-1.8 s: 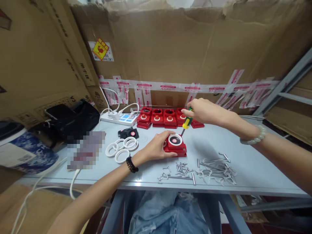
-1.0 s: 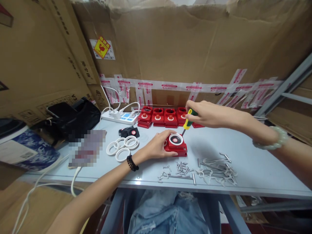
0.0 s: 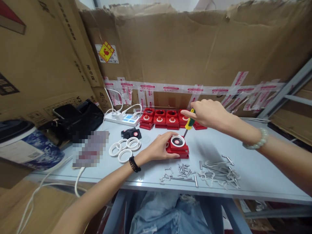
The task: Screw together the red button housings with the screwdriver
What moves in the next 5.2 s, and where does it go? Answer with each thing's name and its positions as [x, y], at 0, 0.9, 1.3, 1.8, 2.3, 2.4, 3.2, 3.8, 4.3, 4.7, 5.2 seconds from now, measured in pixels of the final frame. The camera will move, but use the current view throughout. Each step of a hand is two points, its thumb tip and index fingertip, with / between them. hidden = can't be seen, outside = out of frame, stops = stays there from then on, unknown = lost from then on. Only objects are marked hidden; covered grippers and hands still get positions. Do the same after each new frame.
green and yellow screwdriver: [189, 124] [190, 125] [189, 124] [189, 123] [189, 122] [189, 124] [189, 123] [208, 137] [203, 149] [205, 145] [225, 162]
right hand: [185, 112]/[195, 115] [188, 112]/[191, 110] [184, 113]/[189, 113] [187, 113]/[190, 112] [189, 118]/[185, 112] [186, 114]/[188, 112] [189, 114]/[189, 111] [190, 120]/[190, 123] [186, 138]/[183, 138] [189, 135]/[185, 134] [202, 147]/[202, 148]

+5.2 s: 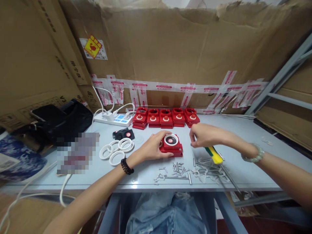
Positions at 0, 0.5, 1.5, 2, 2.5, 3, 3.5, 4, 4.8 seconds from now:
green and yellow screwdriver: [216, 158] [223, 181] [208, 183] [189, 133] [189, 133] [184, 136] stops
right hand: [195, 144]/[195, 145] [202, 165]/[199, 164] [185, 170]/[185, 168] [186, 110]/[193, 122] [186, 112]/[192, 122] [179, 118]/[183, 118] [177, 120]/[188, 121] [180, 123]/[190, 122] [180, 122]/[188, 121]

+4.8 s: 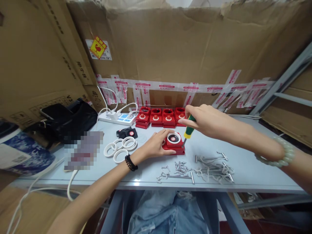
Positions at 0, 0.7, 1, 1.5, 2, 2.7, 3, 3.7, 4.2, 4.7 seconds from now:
green and yellow screwdriver: [188, 133] [188, 133] [188, 131] [189, 131] [188, 130] [188, 129] [188, 130] [196, 129] [204, 162] [202, 163]
right hand: [183, 121]/[191, 121] [184, 125]/[187, 121] [186, 124]/[188, 122] [189, 120]/[187, 117] [187, 122]/[187, 118] [187, 120]/[189, 114] [187, 122]/[188, 114] [192, 114]/[191, 112] [183, 146]/[186, 146] [186, 147]/[185, 146]

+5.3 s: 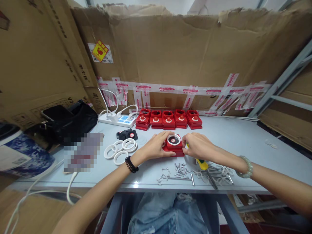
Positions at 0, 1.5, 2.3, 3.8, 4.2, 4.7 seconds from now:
green and yellow screwdriver: [203, 165] [186, 132] [182, 131] stops
red button housing with white ring: [174, 145] [163, 141] [166, 142] stops
left hand: [176, 155]/[176, 136] [165, 153]/[169, 129] [171, 153]/[170, 132] stops
right hand: [187, 148]/[185, 148] [179, 110]/[185, 119] [177, 112]/[183, 121] [179, 124]/[188, 127] [178, 121]/[185, 123] [177, 121]/[184, 123]

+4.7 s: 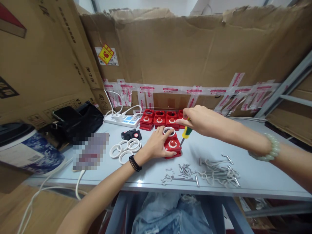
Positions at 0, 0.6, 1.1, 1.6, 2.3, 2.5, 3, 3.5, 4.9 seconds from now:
right hand: [181, 122]/[188, 124] [181, 120]/[187, 124] [184, 121]/[186, 121] [184, 125]/[178, 117] [180, 121]/[183, 119] [181, 116]/[190, 115] [185, 120]/[185, 120] [183, 123]/[183, 120] [183, 124]/[182, 118]

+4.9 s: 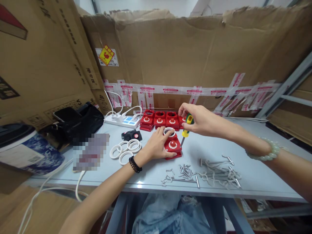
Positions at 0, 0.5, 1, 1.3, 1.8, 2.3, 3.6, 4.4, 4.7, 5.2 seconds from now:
green and yellow screwdriver: [186, 131] [183, 129] [186, 128] [188, 133] [191, 137] [191, 139] [186, 131] [188, 134] stops
red button housing with white ring: [172, 143] [171, 143] [172, 143] [171, 143] [171, 135] [171, 135] [173, 143] stops
left hand: [176, 154]/[175, 132] [176, 154]/[176, 132] [176, 154]/[176, 132] [176, 154]/[174, 131] [190, 168]/[186, 161] [189, 168]/[185, 164] [173, 153]/[175, 131] [175, 153]/[173, 135] stops
right hand: [184, 125]/[182, 119] [181, 128]/[182, 119] [185, 124]/[183, 112] [185, 127]/[184, 116] [189, 131]/[187, 120] [189, 132]/[188, 121] [184, 124]/[186, 120] [181, 121]/[193, 125] [187, 130]/[189, 128] [187, 128]/[187, 128]

